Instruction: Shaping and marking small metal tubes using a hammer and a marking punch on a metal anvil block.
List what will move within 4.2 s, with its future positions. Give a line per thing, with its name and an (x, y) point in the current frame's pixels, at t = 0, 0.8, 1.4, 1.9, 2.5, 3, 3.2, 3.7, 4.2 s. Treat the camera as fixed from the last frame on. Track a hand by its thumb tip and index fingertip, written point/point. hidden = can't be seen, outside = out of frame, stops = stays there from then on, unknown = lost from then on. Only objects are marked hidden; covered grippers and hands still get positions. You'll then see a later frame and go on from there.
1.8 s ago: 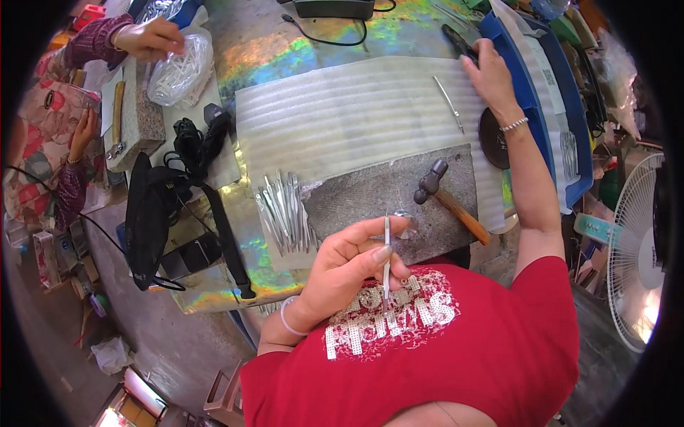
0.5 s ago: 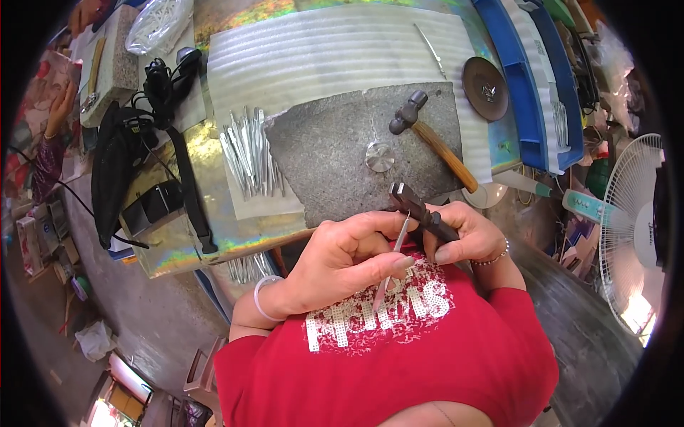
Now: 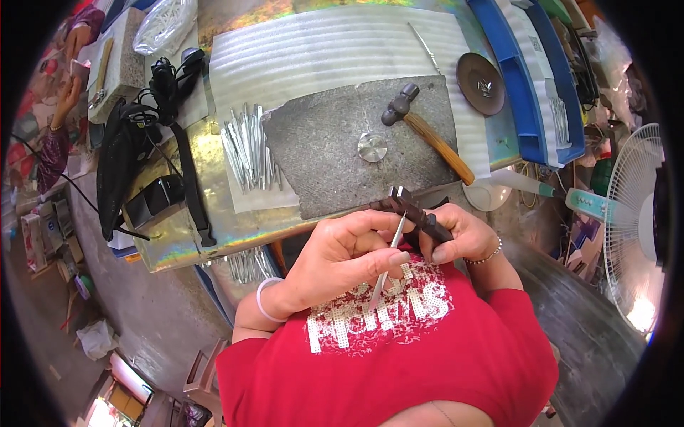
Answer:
black-handled pliers: (418, 213) (419, 212) (411, 213) (403, 221) (387, 226) (380, 226) (381, 229) (373, 245) (368, 241)
slim silver metal piece: (390, 258) (392, 254) (388, 250) (368, 253) (371, 233) (367, 227) (368, 230) hidden hidden
left hand: (398, 258)/(405, 228) (400, 244)/(412, 227) (397, 233)/(412, 223) (381, 233)/(400, 231) (371, 238)/(382, 234) (365, 233)/(369, 229) (367, 236)/(369, 232) (360, 249)/(367, 260) (354, 245)/(356, 241)
right hand: (437, 266)/(436, 261) (440, 259)/(435, 257) (421, 256)/(422, 246) (407, 254)/(404, 231) (388, 253)/(387, 230) (381, 249)/(385, 229) (381, 250)/(385, 230) (379, 259)/(384, 241) (375, 258)/(382, 241)

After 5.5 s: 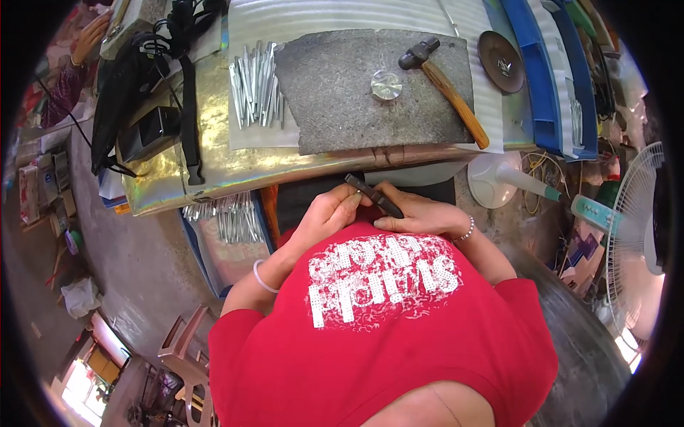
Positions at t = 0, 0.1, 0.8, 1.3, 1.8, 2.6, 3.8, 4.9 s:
black-handled pliers: (372, 195) (371, 198) (362, 211) (360, 205) (357, 211) (353, 214) (350, 222) (514, 149)
left hand: (357, 199)/(365, 209) (356, 200)/(363, 209) (346, 212)/(344, 223) (340, 205)/(338, 202) (342, 214)/(341, 219) (337, 215)/(336, 226) (327, 218)/(330, 229) (327, 199)/(323, 198)
right hand: (377, 227)/(375, 203) (374, 226)/(375, 202) (365, 235)/(375, 217) (361, 226)/(374, 212) (361, 231)/(373, 216) (360, 235)/(369, 217) (362, 241)/(370, 218) (515, 154)/(517, 153)

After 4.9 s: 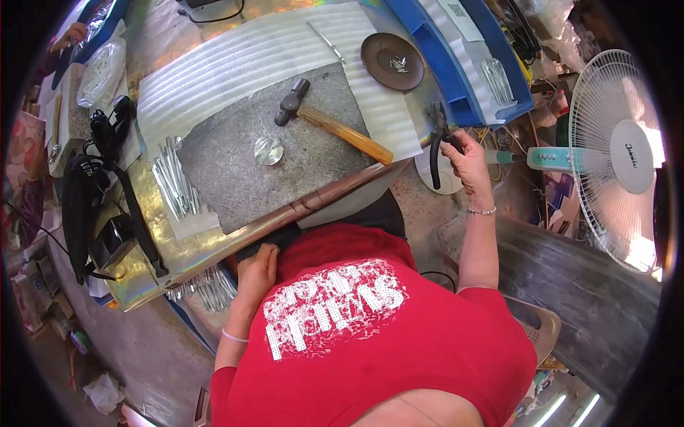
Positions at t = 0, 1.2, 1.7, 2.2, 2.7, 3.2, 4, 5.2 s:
black-handled pliers: (440, 139) (450, 134) (451, 141) (453, 142) (419, 14) outside outside outside
wooden-handled ball-peen hammer: (327, 123) (327, 123) (327, 123) (327, 123) (327, 123) (327, 123) (332, 121) (429, 36)
slim silver metal piece: hidden hidden hidden (384, 223) (362, 216) (291, 235) (209, 215) (211, 201)
left hand: (278, 252)/(274, 252) (286, 247)/(281, 243) (289, 252)/(284, 248) (396, 229)/(402, 217) (376, 224)/(382, 220) (305, 242)/(313, 231) (223, 213)/(221, 199) (197, 223)/(192, 219)
right hand: (443, 143)/(445, 141) (445, 135)/(448, 142) (444, 139)/(443, 149) (444, 139)/(445, 146) (431, 8)/(389, 17) outside (348, 141)/(339, 107) (413, 42)/(418, 46)

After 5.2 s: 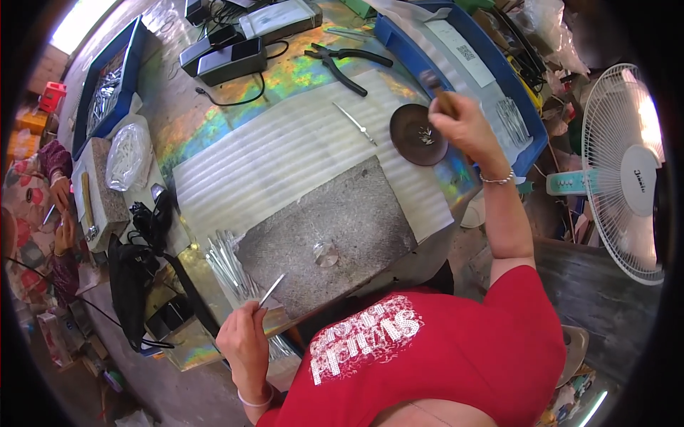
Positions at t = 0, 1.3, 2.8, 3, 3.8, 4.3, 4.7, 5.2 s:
wooden-handled ball-peen hammer: (448, 107) (356, 258) (367, 220) (371, 227) (370, 222) (362, 278) (362, 281) (402, 302)
slim silver metal piece: (269, 291) (295, 268) (280, 278) (286, 274) (286, 275) (338, 286) (341, 272) (340, 265)
left hand: (259, 312)/(255, 309) (305, 279)/(315, 269) (309, 273)/(309, 270) (313, 267)/(313, 263) (313, 266)/(314, 263) (327, 278)/(330, 262) (327, 274)/(330, 266) (326, 267)/(329, 262)
right hand: (434, 117)/(438, 120) (346, 291)/(337, 282) (362, 239)/(352, 217) (364, 241)/(357, 221) (361, 245)/(360, 228) (360, 296)/(342, 268) (376, 298)/(356, 274) (420, 312)/(392, 291)

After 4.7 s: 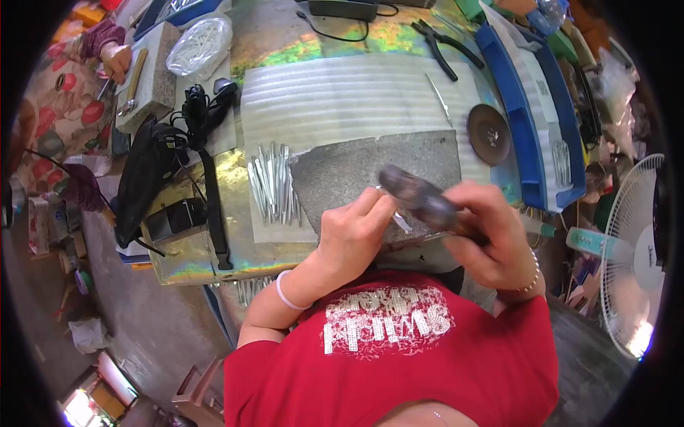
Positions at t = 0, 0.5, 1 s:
wooden-handled ball-peen hammer: (447, 217) (476, 249) (462, 255)
right hand: (445, 242)/(446, 206) (477, 272)/(477, 231) (483, 282)/(484, 251)

